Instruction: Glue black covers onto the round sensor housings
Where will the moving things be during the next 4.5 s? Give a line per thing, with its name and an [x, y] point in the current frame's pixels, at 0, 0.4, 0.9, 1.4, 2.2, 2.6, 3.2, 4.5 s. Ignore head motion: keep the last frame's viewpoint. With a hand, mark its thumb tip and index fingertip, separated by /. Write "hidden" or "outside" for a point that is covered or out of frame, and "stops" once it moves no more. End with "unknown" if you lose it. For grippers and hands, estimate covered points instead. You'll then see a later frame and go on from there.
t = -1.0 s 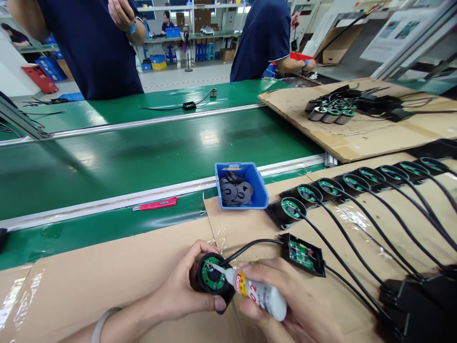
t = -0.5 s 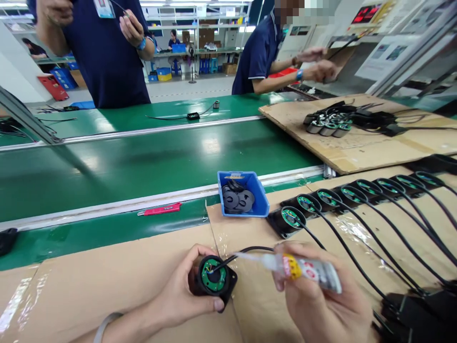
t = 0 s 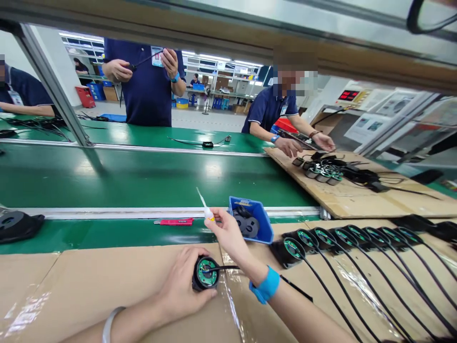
round black sensor housing with cable and circuit box: [206, 273] [207, 275] [207, 273] [216, 269] [213, 274] [211, 277] [213, 280] [217, 282]
round black cover: hidden hidden hidden [213, 284] [193, 269] [183, 271] [207, 267] [216, 281]
left hand: [211, 292]/[208, 261] [216, 295]/[210, 267] [219, 285]/[211, 253] [219, 293]/[226, 283] [182, 270]/[212, 262] [181, 288]/[178, 257] [212, 280]/[214, 263] [205, 289]/[220, 266]
right hand: [206, 221]/[206, 214] [207, 231]/[203, 213] [239, 219]/[241, 215] [227, 294]/[226, 261] [236, 276]/[235, 268] [235, 276]/[234, 265] [230, 283]/[234, 277] [241, 282]/[235, 276]

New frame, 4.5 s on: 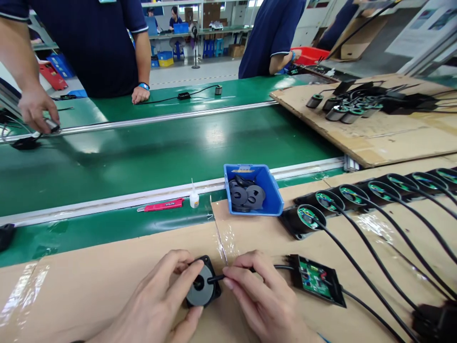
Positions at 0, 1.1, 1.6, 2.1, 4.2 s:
left hand: [186, 296]/[204, 265] [191, 305]/[206, 276] [209, 264]/[206, 266] [206, 265]/[207, 270] unknown

